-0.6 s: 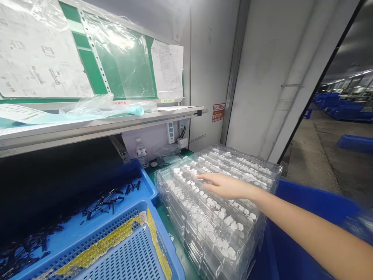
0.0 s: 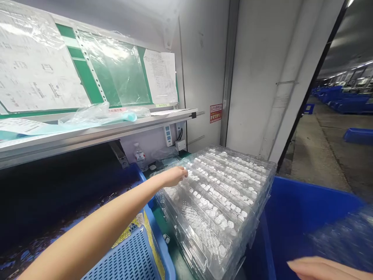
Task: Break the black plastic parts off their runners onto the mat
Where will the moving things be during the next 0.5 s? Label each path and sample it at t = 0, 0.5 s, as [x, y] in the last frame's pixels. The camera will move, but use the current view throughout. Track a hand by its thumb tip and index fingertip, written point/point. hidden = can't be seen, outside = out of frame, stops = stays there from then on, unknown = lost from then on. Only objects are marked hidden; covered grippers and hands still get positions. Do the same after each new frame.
left hand: [183, 177]/[187, 179] [184, 178]/[179, 181]

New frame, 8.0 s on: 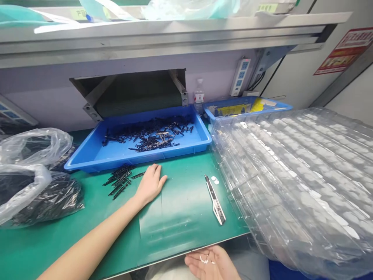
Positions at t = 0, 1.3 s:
left hand: [167, 175]/[160, 166] [221, 275]/[232, 260]
right hand: [201, 245]/[189, 251] [215, 246]/[207, 249]

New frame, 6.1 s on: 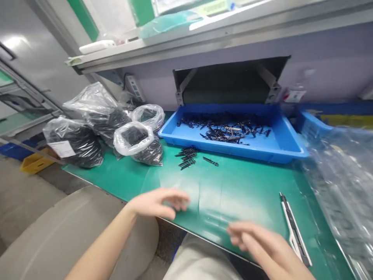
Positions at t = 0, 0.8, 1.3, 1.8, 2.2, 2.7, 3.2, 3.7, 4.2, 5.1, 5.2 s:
single black plastic strip: [210, 162] [177, 167] hidden hidden hidden hidden hidden hidden hidden hidden hidden
small pile of black plastic strips: [187, 158] [187, 151] [180, 147] [182, 145] [187, 150] [192, 153] [191, 156] [191, 155] [189, 154] stops
left hand: [178, 216]/[190, 201] [192, 157]/[194, 147] [184, 150]/[189, 144] [182, 147]/[187, 144] [185, 151]/[189, 147] [190, 157]/[194, 151] [189, 161]/[193, 151] [186, 161]/[192, 151] [184, 159]/[189, 149] [180, 139]/[183, 134] [183, 121]/[183, 119]
right hand: [240, 235]/[226, 233] [188, 167]/[185, 167] unknown

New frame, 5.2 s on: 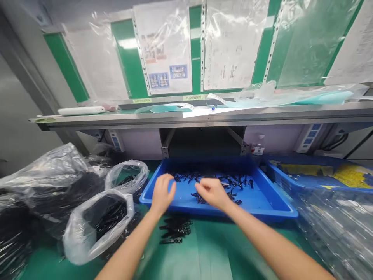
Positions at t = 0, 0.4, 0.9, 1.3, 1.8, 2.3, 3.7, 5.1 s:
heap of black runners with parts: [216, 187] [211, 187] [215, 193] [221, 193] [231, 195] [228, 191] stops
black plastic runner: hidden hidden hidden hidden hidden hidden [219, 254] [240, 267]
left hand: [173, 185]/[173, 181] [181, 179]/[178, 164] [202, 180]/[204, 176] [207, 184]/[211, 186] [227, 191]/[231, 196] [248, 219]/[266, 222] [210, 257]/[212, 268] [188, 176]/[185, 177]
right hand: [197, 186]/[206, 195] [212, 169]/[211, 162] [215, 174]/[216, 173] [238, 179]/[238, 177] [259, 204]/[256, 200] [255, 223]/[254, 202] [216, 254]/[208, 257] [215, 255]/[216, 272]

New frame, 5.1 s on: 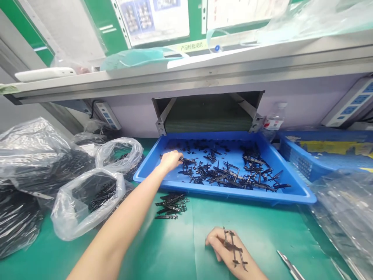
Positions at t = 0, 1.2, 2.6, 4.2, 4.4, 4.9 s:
black plastic runner: [234, 249] [229, 244] [238, 245] [231, 252] [229, 259] [235, 249]
black plastic runner: [185, 162] [210, 226] [232, 239] [228, 245] [226, 253] [230, 245]
black plastic runner: hidden hidden hidden [215, 222] [207, 245] [219, 239]
bunch of black slotted plastic strips: hidden [187, 225] [182, 152] [186, 225] [187, 227] [178, 216]
left hand: [184, 153]/[181, 155] [198, 221]/[195, 233] [189, 155]/[187, 158] [193, 210]/[192, 219] [193, 214]/[196, 220] [185, 205]/[184, 208]
right hand: [207, 236]/[208, 249] [215, 230]/[209, 235] [221, 243]/[213, 251] [214, 229]/[206, 241] [211, 245]/[201, 256] [216, 236]/[206, 248]

